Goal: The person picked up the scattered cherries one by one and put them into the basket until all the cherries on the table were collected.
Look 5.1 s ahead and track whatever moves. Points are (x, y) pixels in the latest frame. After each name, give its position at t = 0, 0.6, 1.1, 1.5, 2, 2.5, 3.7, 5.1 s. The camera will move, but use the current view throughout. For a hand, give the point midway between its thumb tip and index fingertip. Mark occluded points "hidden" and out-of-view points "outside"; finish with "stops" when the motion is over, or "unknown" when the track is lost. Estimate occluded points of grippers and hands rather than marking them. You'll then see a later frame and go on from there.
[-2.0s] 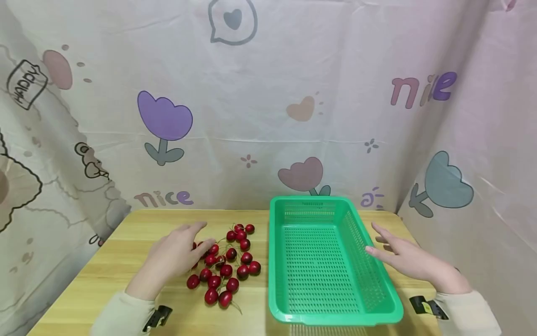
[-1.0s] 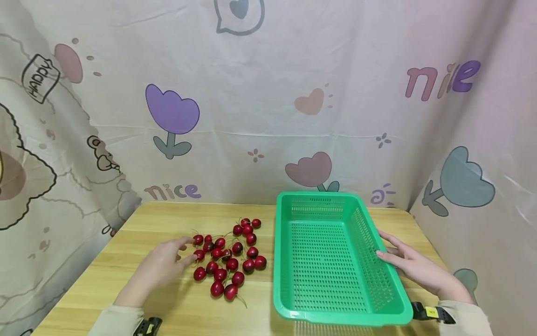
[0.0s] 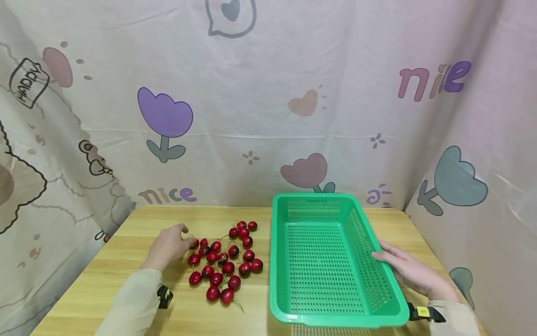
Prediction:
dark red cherry: (194, 244) (194, 244) (193, 245) (194, 245) (193, 245) (192, 243) (229, 222) (295, 252)
left hand: (182, 238) (185, 242) (186, 244) (185, 245) (184, 245) (183, 241) (224, 220) (296, 251)

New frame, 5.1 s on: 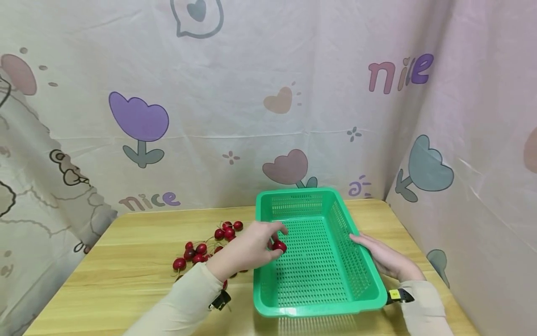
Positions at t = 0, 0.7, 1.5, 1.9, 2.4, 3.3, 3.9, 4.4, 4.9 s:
dark red cherry: (279, 247) (287, 261) (284, 270) (282, 274) (287, 278) stops
left hand: (280, 247) (289, 262) (293, 276) (287, 265) (259, 245) (215, 223) (217, 223) (217, 228) (215, 228)

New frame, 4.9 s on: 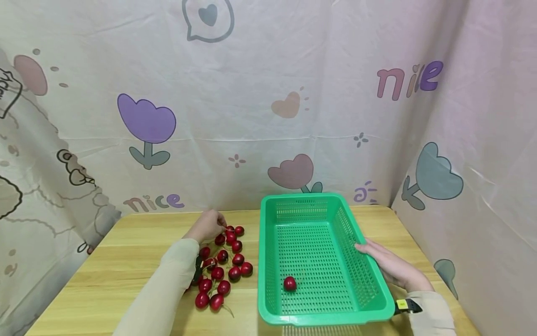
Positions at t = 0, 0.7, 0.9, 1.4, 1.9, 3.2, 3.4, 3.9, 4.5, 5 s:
pair of red cherries: (235, 234) (234, 235) (234, 234) (237, 232) (238, 230) (244, 224) (248, 223) (258, 220) (279, 226) (290, 240)
left hand: (218, 231) (218, 232) (218, 232) (221, 230) (221, 229) (227, 223) (231, 222) (241, 219) (262, 224) (276, 236)

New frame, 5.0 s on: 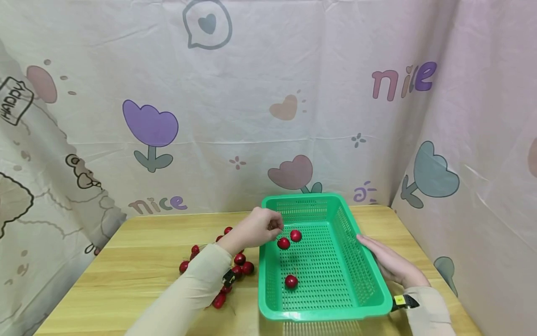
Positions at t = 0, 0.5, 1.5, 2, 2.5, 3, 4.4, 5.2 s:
pair of red cherries: (289, 239) (294, 251) (299, 266) stops
left hand: (275, 235) (282, 246) (266, 241) (233, 232) (209, 236) (201, 240) (197, 245) (198, 240)

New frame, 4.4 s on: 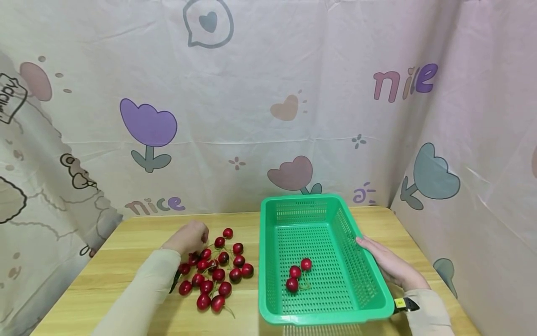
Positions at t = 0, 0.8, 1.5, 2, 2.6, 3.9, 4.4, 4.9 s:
small red cherry: hidden (198, 248) (209, 240) (231, 238) (245, 238) (286, 266) (299, 282) (312, 298)
left hand: (196, 247) (197, 241) (208, 233) (228, 229) (241, 229) (283, 261) (293, 279) (295, 282)

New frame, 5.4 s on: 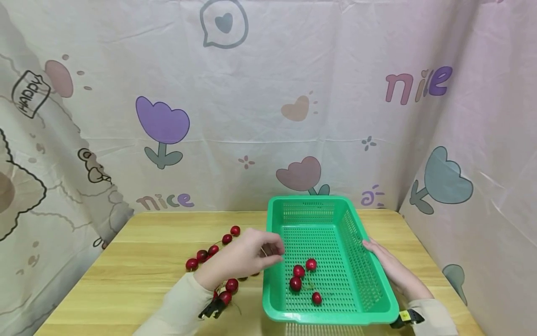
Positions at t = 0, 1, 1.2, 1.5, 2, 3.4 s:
left hand: (277, 263) (202, 261) (192, 268) (183, 276) (179, 282) (178, 268)

